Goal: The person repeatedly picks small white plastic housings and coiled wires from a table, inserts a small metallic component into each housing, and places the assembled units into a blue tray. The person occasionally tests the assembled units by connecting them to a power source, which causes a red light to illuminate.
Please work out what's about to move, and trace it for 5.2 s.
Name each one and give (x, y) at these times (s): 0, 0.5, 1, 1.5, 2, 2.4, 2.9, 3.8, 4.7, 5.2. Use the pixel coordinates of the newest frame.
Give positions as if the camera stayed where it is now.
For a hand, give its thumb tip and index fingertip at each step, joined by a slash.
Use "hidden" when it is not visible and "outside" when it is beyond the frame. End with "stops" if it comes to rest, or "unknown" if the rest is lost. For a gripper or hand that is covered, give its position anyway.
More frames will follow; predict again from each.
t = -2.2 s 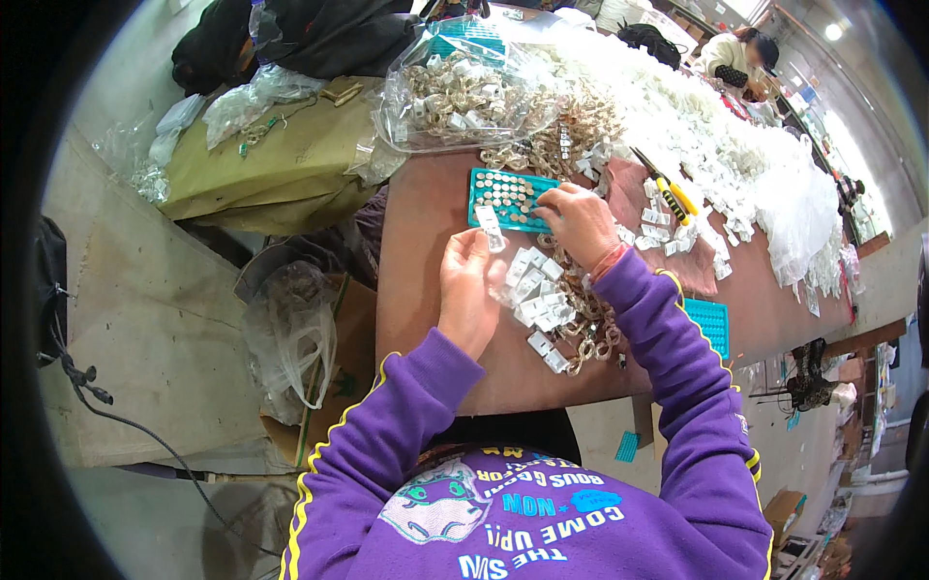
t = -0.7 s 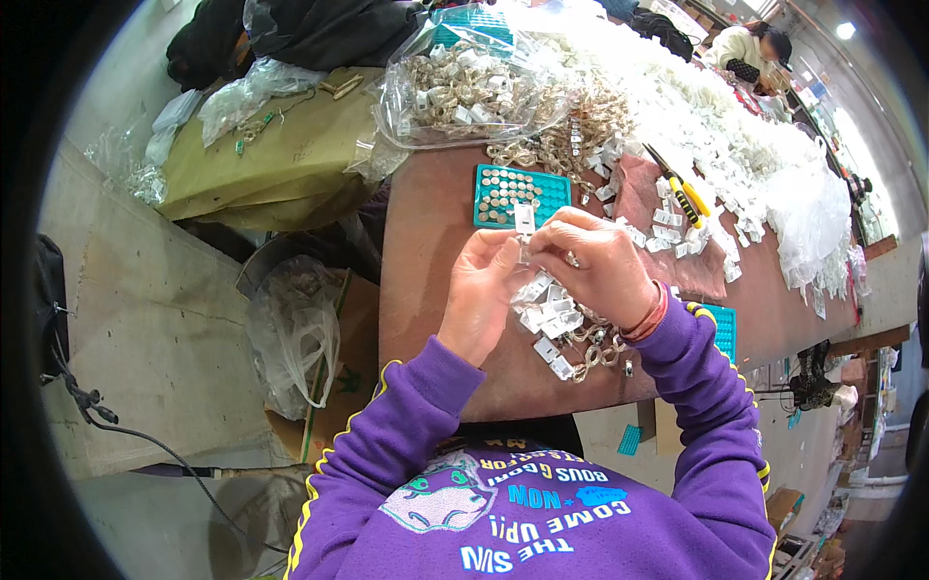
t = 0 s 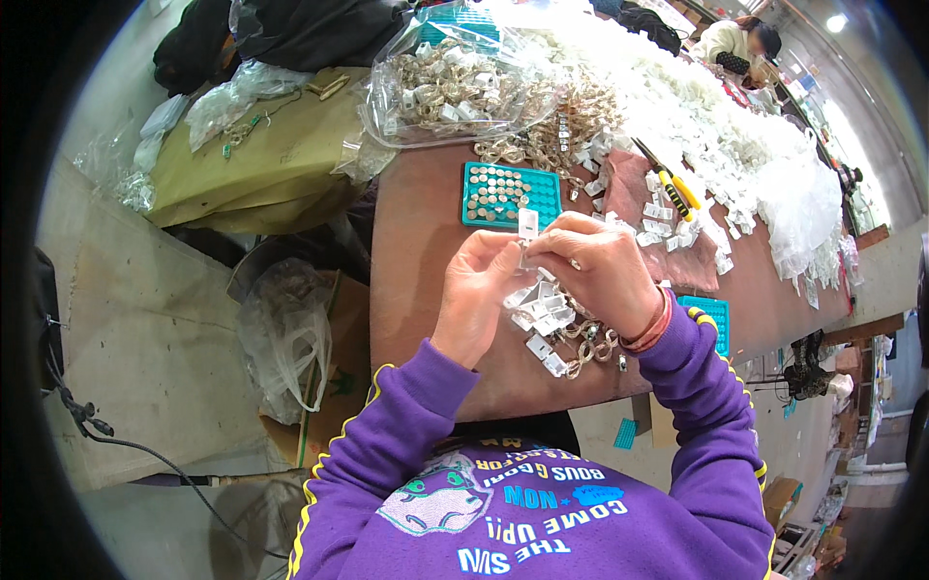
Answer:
white plastic battery housing: (527, 232) (526, 235) (501, 228) (505, 228) hidden hidden hidden hidden (500, 262) (509, 259)
left hand: (513, 245)/(516, 242) (509, 246)/(515, 242) (486, 234)/(495, 231) (489, 234)/(495, 230) (502, 283)/(510, 260) (458, 248)/(469, 233) (459, 251)/(476, 235) (483, 251)/(501, 254) (477, 254)/(490, 243) (488, 256)/(490, 244)
right hand: (538, 257)/(538, 253) (538, 250)/(531, 239) (541, 179)/(537, 169) (536, 208)/(537, 201) (497, 259)/(506, 249) (463, 265)/(477, 248) (464, 224)/(486, 185) (524, 277)/(526, 266) (678, 242)/(675, 234) (658, 246)/(655, 247)

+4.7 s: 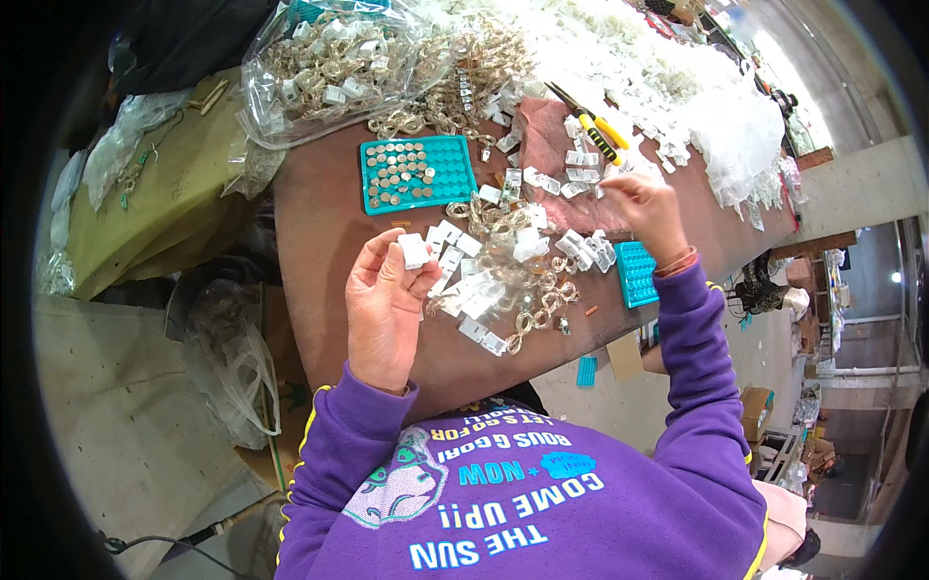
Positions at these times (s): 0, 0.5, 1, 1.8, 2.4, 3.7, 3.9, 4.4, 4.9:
white plastic battery housing: (414, 251) (422, 247) (430, 247) (437, 252) (445, 255) (568, 391) hidden hidden hidden
left hand: (387, 249)/(399, 232) (399, 249)/(400, 234) (409, 244)/(417, 232) (424, 247)/(436, 234) (427, 248)/(443, 240) (538, 364)/(558, 369) (341, 72)/(328, 13) (408, 142)/(415, 123) (483, 153)/(478, 146)
right hand: (609, 189)/(604, 180) (587, 197)/(584, 198) (480, 233)/(466, 229) (458, 247)/(446, 228) (462, 254)/(462, 248) (606, 305)/(606, 305) (587, 322)/(589, 322) (561, 331)/(568, 327) (565, 335)/(569, 331)

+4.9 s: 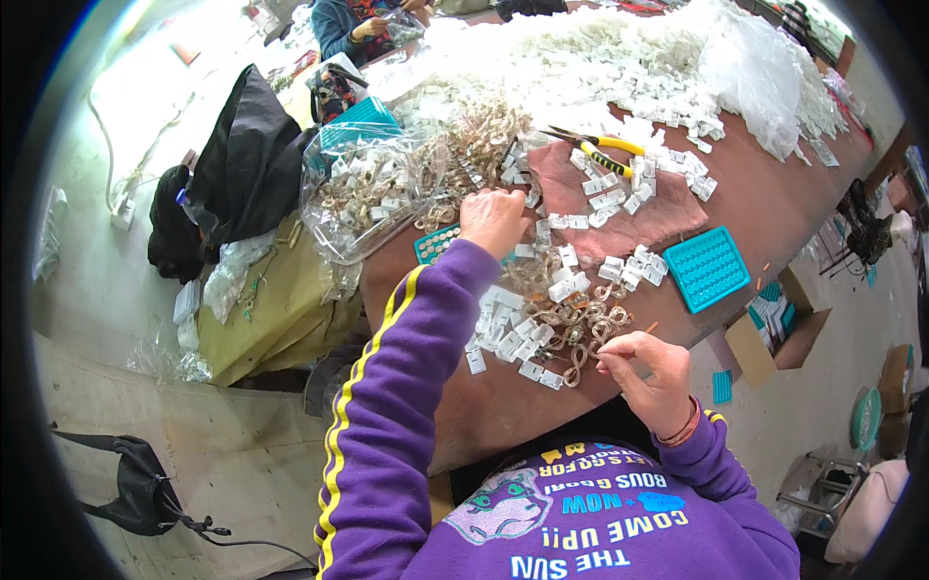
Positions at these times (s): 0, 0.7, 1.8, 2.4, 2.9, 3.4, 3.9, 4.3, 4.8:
coiled copper light wire: hidden (543, 269) (526, 308) (517, 326) (504, 333) (515, 326) (566, 322) (609, 317) (646, 320)
left hand: (519, 214)/(514, 210) (511, 292)/(511, 256) (493, 301)/(516, 293) (494, 298)/(514, 296) (483, 304)/(501, 306) (490, 300)/(506, 299) (507, 311)/(503, 313) (492, 271)/(485, 269) (528, 199)/(518, 188)
right hand: (604, 359)/(606, 354) (563, 260)/(537, 246) (549, 302)/(538, 285) (522, 311)/(512, 303) (513, 309)/(495, 304) (514, 307)/(508, 289) (521, 324)/(520, 311) (624, 291)/(622, 280) (651, 304)/(650, 294)

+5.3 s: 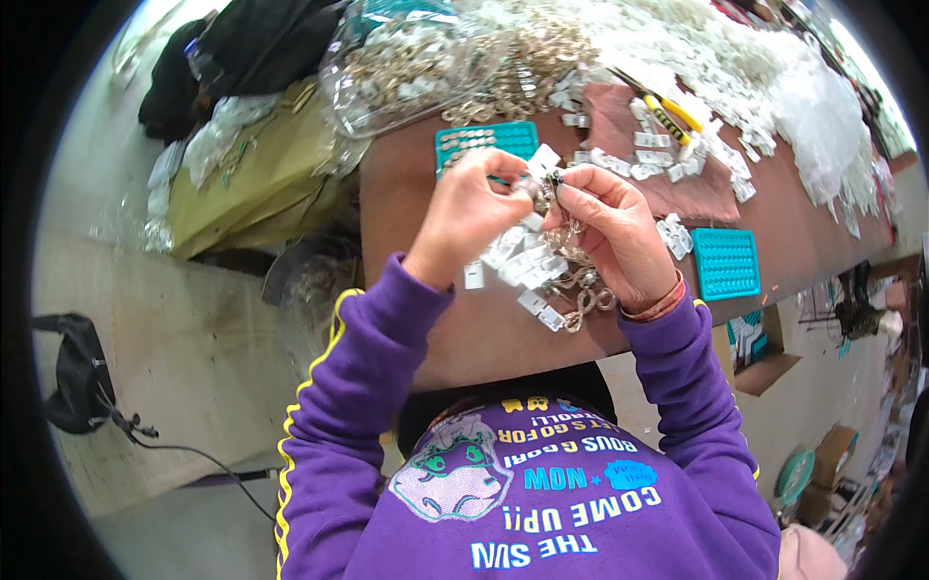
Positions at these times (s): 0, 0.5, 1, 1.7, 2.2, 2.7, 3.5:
coiled copper light wire: (560, 217) (548, 238) (543, 249) (539, 261) (539, 290) (534, 255) (544, 247)
white plastic battery housing: (534, 173) (523, 208) (513, 205) (518, 209) (537, 226) (502, 208) (497, 208)
left hand: (529, 189)/(522, 167) (505, 219)/(506, 212) (505, 220)/(502, 208) (513, 228)/(510, 212) (523, 245)/(522, 235) (511, 230)/(493, 222) (507, 228)/(489, 223)
right hand: (568, 191)/(555, 185) (547, 201)/(536, 198) (535, 219)/(531, 220) (544, 230)/(534, 226) (538, 247)/(541, 237) (519, 263)/(525, 247) (539, 250)/(540, 230)

